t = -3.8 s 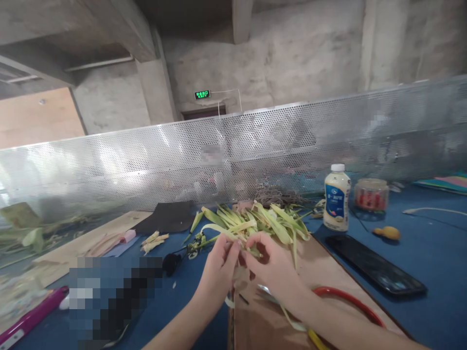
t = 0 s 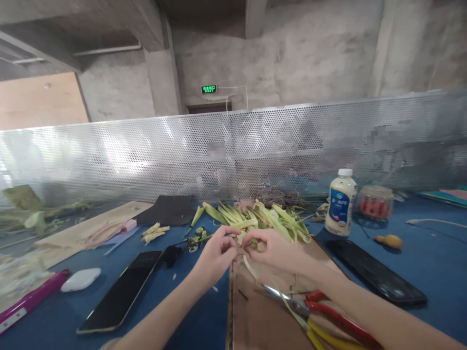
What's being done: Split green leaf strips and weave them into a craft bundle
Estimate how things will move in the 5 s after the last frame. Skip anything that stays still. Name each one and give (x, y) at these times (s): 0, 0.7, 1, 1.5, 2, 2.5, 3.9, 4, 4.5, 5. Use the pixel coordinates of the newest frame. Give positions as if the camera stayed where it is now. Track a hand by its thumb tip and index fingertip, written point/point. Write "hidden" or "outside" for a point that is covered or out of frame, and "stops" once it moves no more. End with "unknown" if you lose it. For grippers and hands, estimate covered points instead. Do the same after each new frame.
left hand: (235, 251)/(239, 237) (233, 249)/(240, 236) (235, 239)/(234, 247) (244, 245)/(252, 237) (242, 247)/(249, 229) (247, 254)/(251, 245) (241, 240)/(244, 246) (241, 239)/(242, 247) (248, 245)/(245, 252) (243, 241)/(243, 251)
right hand: (250, 251)/(242, 251) (257, 245)/(250, 245) (250, 252)/(242, 238) (249, 251)/(240, 230) (252, 248)/(244, 228) (258, 257)/(245, 222) (250, 248)/(255, 264) (251, 242)/(252, 247) (251, 243)/(248, 243) (255, 245)/(242, 236)

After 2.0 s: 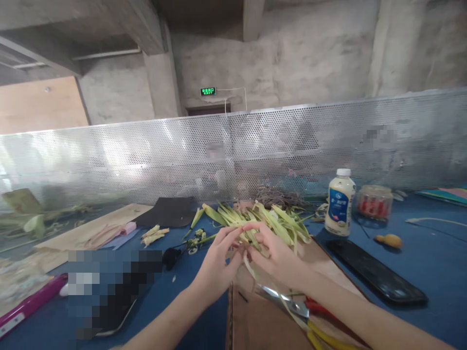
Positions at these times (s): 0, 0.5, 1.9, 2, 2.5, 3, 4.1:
woven green leaf strip bundle: (245, 244) (246, 247) (240, 245) (239, 245) (242, 246) (241, 247) (249, 253)
left hand: (241, 248)/(248, 230) (246, 255)/(251, 246) (240, 242)/(243, 247) (240, 240)/(242, 249) (247, 246)/(244, 253) (242, 242)/(242, 252) (250, 255)/(247, 260)
right hand: (251, 249)/(243, 229) (257, 258)/(244, 223) (249, 249)/(254, 265) (251, 243)/(252, 248) (251, 244)/(247, 245) (254, 246)/(241, 237) (258, 229)/(244, 239)

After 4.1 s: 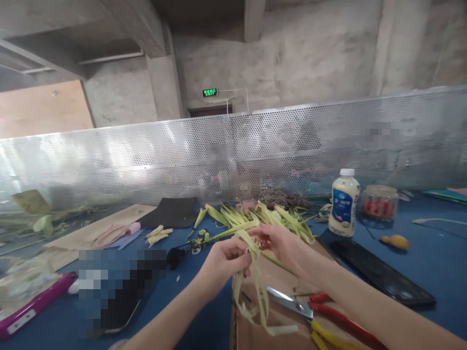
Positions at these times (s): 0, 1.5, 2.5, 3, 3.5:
woven green leaf strip bundle: (252, 253) (257, 262) (257, 257) (246, 249) (244, 247)
left hand: (253, 255)/(251, 260) (269, 286)/(266, 287) (261, 264)/(257, 267) (247, 245)/(253, 253) (242, 237)/(251, 243)
right hand: (261, 229)/(247, 239) (257, 239)/(264, 247) (256, 232)/(251, 239) (254, 249)/(252, 252) (253, 247)/(249, 244)

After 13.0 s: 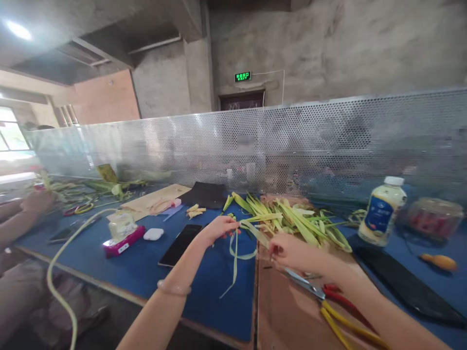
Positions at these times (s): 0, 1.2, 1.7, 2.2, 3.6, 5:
woven green leaf strip bundle: (240, 229) (243, 230) (247, 229) (246, 226) (260, 234) (258, 233)
left hand: (240, 224)/(239, 229) (244, 229)/(242, 232) (246, 231)/(246, 235) (247, 227)/(245, 229) (259, 240)/(260, 233) (256, 228)/(253, 235)

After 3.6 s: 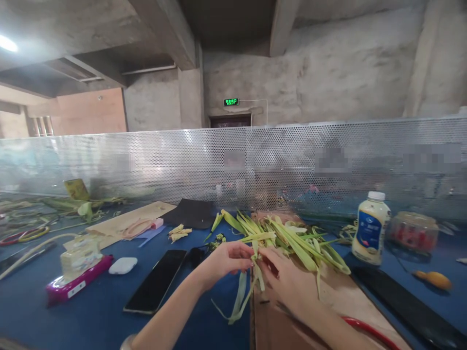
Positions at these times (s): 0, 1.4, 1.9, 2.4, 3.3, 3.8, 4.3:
left hand: (255, 266)/(255, 257) (250, 251)/(247, 260) (252, 254)/(248, 262) (253, 254)/(249, 262) (256, 259)/(252, 266) (255, 256)/(251, 262) (251, 251)/(248, 257)
right hand: (261, 260)/(255, 260) (262, 261)/(260, 268) (259, 266)/(255, 266) (257, 274)/(253, 280) (262, 272)/(255, 270) (260, 268)/(256, 271) (260, 267)/(254, 268)

